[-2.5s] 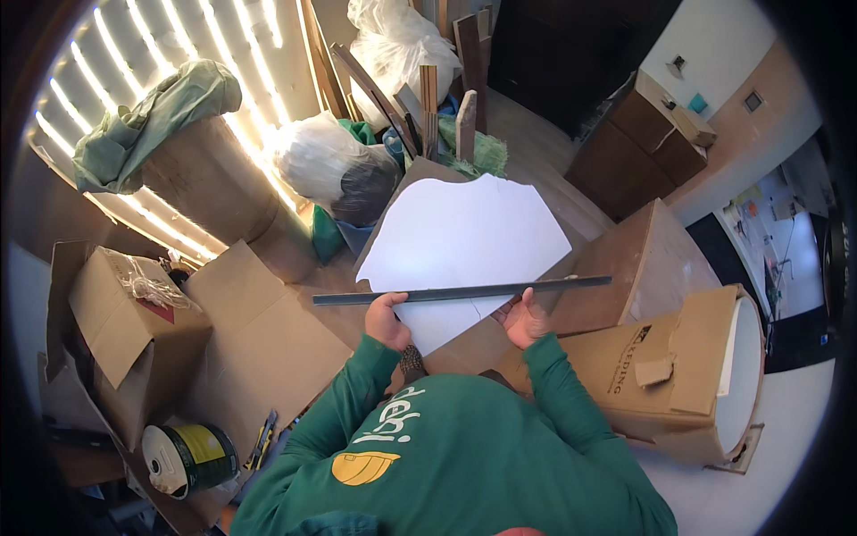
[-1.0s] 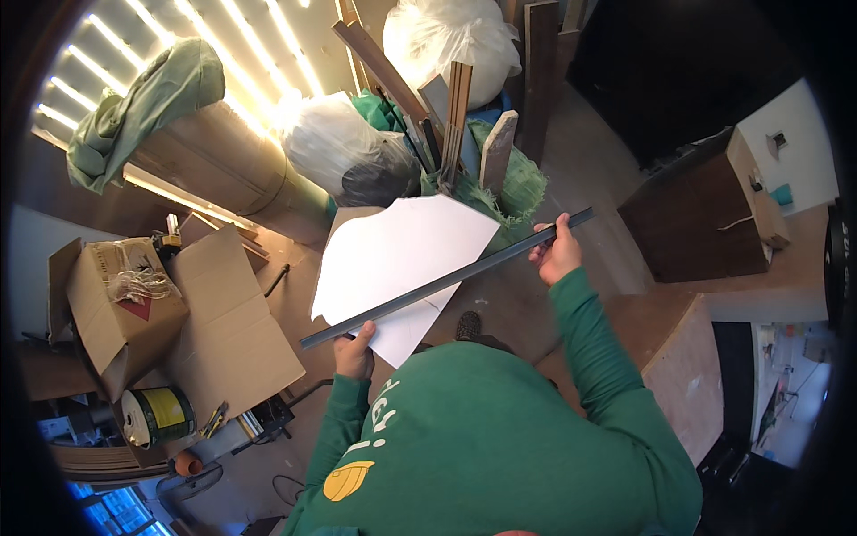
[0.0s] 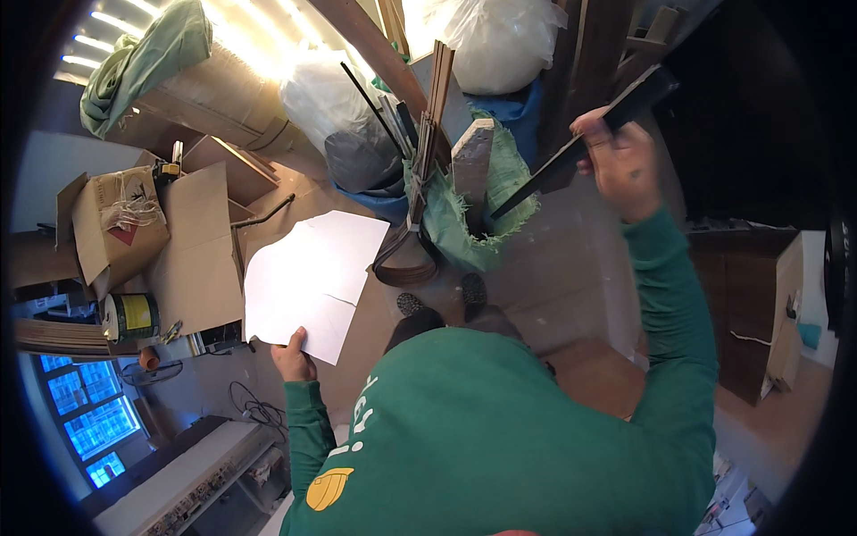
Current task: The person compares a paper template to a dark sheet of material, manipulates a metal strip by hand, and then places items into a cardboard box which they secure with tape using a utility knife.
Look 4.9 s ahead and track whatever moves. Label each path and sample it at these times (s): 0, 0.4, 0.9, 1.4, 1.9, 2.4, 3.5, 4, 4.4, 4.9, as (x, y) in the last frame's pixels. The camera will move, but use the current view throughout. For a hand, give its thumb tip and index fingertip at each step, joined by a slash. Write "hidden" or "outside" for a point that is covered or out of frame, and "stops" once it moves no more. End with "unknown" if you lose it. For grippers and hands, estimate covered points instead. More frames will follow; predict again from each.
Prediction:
long black strip: (584, 143) (543, 141) (571, 160) (515, 169) (506, 173) hidden hidden hidden hidden hidden
large white laminate sheet with dark back: (311, 281) (324, 288) (323, 295) (325, 293) (316, 291) (339, 259) (312, 149) (264, 164) (232, 194) (233, 216)
dark jagged-edged sheet: hidden hidden (263, 256) (266, 247) hidden hidden (185, 303) (183, 293) (175, 298) (175, 298)
left hand: (301, 329)/(288, 319) (315, 338)/(299, 327) (317, 342)/(300, 330) (317, 342)/(298, 329) (308, 342)/(291, 330) (273, 332)/(277, 313) (189, 344)/(182, 338) (182, 327)/(176, 324) (157, 301)/(156, 287) (214, 253)/(222, 243)
right hand: (585, 118)/(576, 125) (531, 124)/(535, 134) (564, 131)/(574, 145) (503, 145)/(527, 160) (497, 158)/(509, 163) (473, 192)/(470, 161) (427, 128)/(413, 109) (343, 144)/(344, 121) (287, 169)/(288, 147) (268, 212)/(280, 188)

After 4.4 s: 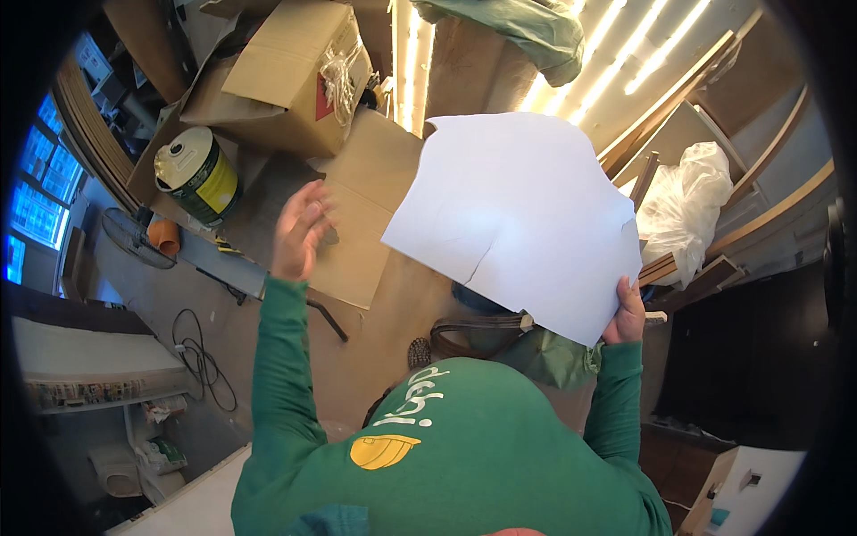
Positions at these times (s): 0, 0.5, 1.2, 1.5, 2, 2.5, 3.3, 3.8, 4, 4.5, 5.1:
large white laminate sheet with dark back: (516, 217) (507, 236) (590, 261) (567, 302) (530, 314) (528, 318) (500, 322) (483, 323) (493, 328) (494, 325) (509, 339)
smaller white laminate piece: hidden hidden (385, 197) (474, 211) (547, 228) (521, 239) (523, 263) (512, 275) (513, 277) (540, 254) (548, 264)
left hand: (315, 213)/(308, 191) (434, 237)/(435, 230) (398, 227)/(394, 228) (451, 227)/(451, 213) (519, 271)/(510, 245) (536, 229)/(538, 217) (513, 249)/(531, 234) (506, 262)/(525, 249) (508, 257)/(513, 238) (521, 309)/(547, 228) (522, 323)/(545, 257)
right hand: (626, 277)/(617, 255) (579, 282)/(576, 264) (616, 297)/(616, 280) (604, 310)/(609, 282) (555, 273)/(546, 265) (543, 282)/(541, 273) (516, 258)/(528, 261) (506, 266)/(519, 269) (507, 275)/(518, 278) (533, 267)/(527, 273) (517, 290)/(514, 294)

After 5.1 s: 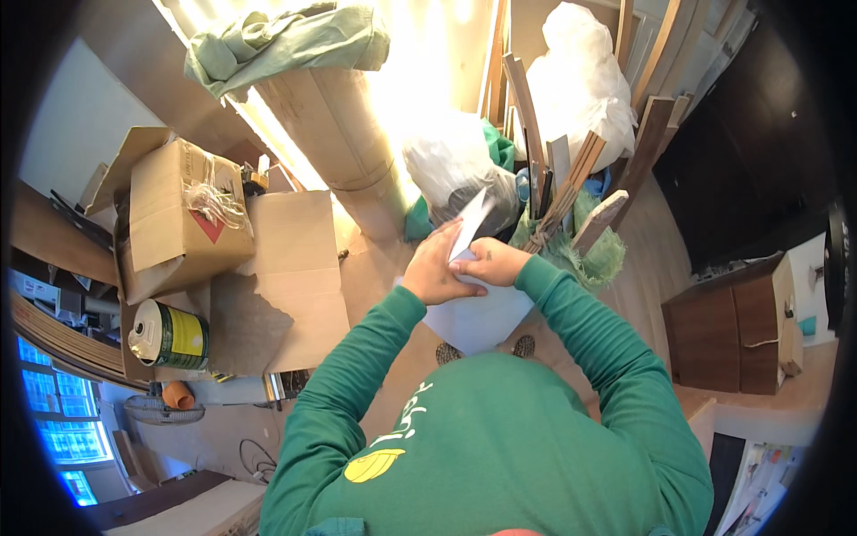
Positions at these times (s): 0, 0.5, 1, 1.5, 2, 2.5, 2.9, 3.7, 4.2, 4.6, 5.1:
large white laminate sheet with dark back: (475, 315) (495, 310) (626, 274) (675, 263) (620, 265) (619, 263) (619, 260) (620, 260) (617, 260) (667, 264) (688, 261)
smaller white laminate piece: (469, 228) (459, 263) (453, 265) (615, 252) (602, 253) (585, 275) (597, 261) hidden hidden hidden hidden
green woven sack: (589, 252) (589, 252) (589, 252) (589, 252) (612, 257) (618, 274) (620, 273) (616, 271) (606, 264) (623, 248) (608, 262)
left hand: (480, 294)/(462, 224) (464, 282)/(466, 260) (449, 265)/(449, 258) (603, 264)/(602, 257) (598, 261)/(592, 252) (593, 249)/(587, 247) (594, 283)/(596, 261) (587, 261)/(585, 261) (591, 297)/(588, 290) (616, 285)/(616, 279) (668, 237)/(693, 232)
right hand: (453, 269)/(457, 273) (473, 282)/(487, 277) (683, 289)/(677, 284) (679, 270)/(682, 270) (615, 271)/(614, 274) (621, 289)/(623, 294) (622, 285)/(624, 291) (624, 285)/(624, 291) (621, 282)/(622, 289) (683, 278)/(682, 276) (711, 268)/(705, 266)

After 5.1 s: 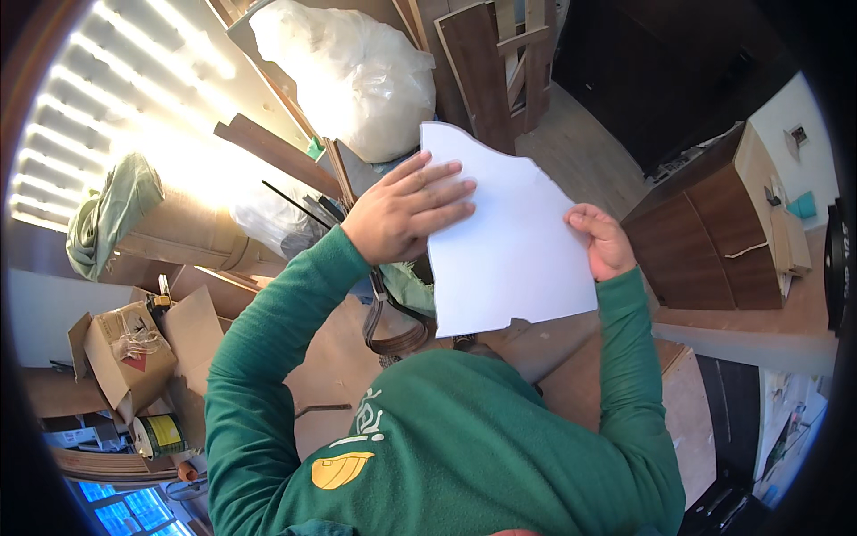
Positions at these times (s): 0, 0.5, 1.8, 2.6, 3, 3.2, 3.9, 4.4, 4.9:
large white laminate sheet with dark back: (506, 234) (465, 195) (391, 204) (280, 288) (349, 251) (382, 241) (418, 233) (496, 226) (466, 261)
left hand: (436, 227)/(471, 203) (410, 200)/(416, 189) (371, 217)/(380, 195) (282, 310)/(275, 290) (324, 271)/(276, 230) (331, 247)/(264, 198) (374, 215)/(370, 216) (401, 180)/(394, 183) (446, 208)/(442, 205)
right hand: (578, 216)/(568, 216) (544, 196)/(525, 169) (512, 183)/(505, 179) (437, 261)/(446, 246) (414, 240)/(398, 234) (413, 244)/(400, 235) (407, 204)/(418, 204) (494, 162)/(498, 159) (470, 213)/(471, 209)

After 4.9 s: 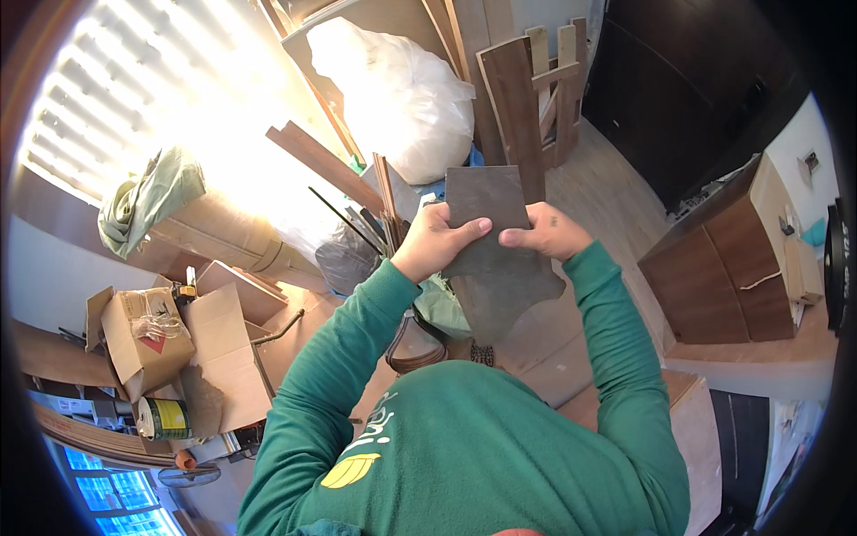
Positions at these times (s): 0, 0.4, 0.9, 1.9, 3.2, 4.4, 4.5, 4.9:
large white laminate sheet with dark back: (498, 275) (492, 258) (508, 223) (488, 328) (514, 340) (516, 252) (518, 246) (561, 244)
green woven sack: (445, 306) (445, 306) (445, 306) (464, 272) (468, 275) (464, 250) stops
left hand: (485, 224)/(481, 222) (475, 215)/(454, 223) (482, 204)/(477, 208) (442, 269)/(452, 253) (457, 326)/(460, 320) (506, 248)/(500, 247) (509, 242)/(504, 241) (503, 228)/(506, 224)
right hand: (506, 231)/(505, 229) (482, 223)/(486, 223) (503, 199)/(514, 209) (486, 276)/(503, 286) (505, 301)/(519, 307) (526, 257)/(536, 269) (526, 252)/(535, 264) (562, 239)/(559, 248)

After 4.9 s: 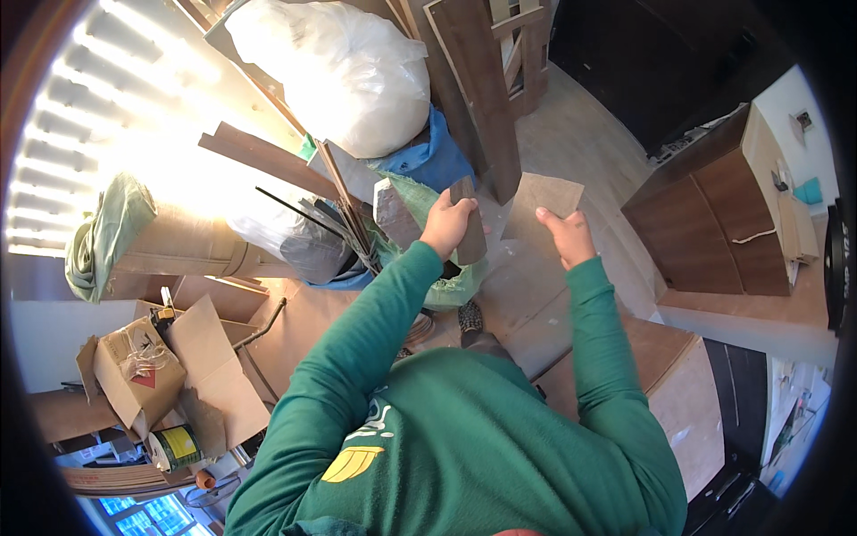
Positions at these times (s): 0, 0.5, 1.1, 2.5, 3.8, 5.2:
large white laminate sheet with dark back: (541, 212) (521, 228) (519, 217) (442, 261) hidden hidden
left hand: (473, 201)/(476, 195) (503, 220)/(508, 214) (483, 216)/(484, 213) (449, 302)/(454, 296) (398, 358)/(400, 350) (222, 438)/(230, 439)
right hand: (541, 207)/(538, 216) (520, 220)/(509, 216) (514, 210)/(520, 213) (452, 272)/(454, 253) (552, 295)/(556, 298) (440, 326)/(443, 323)

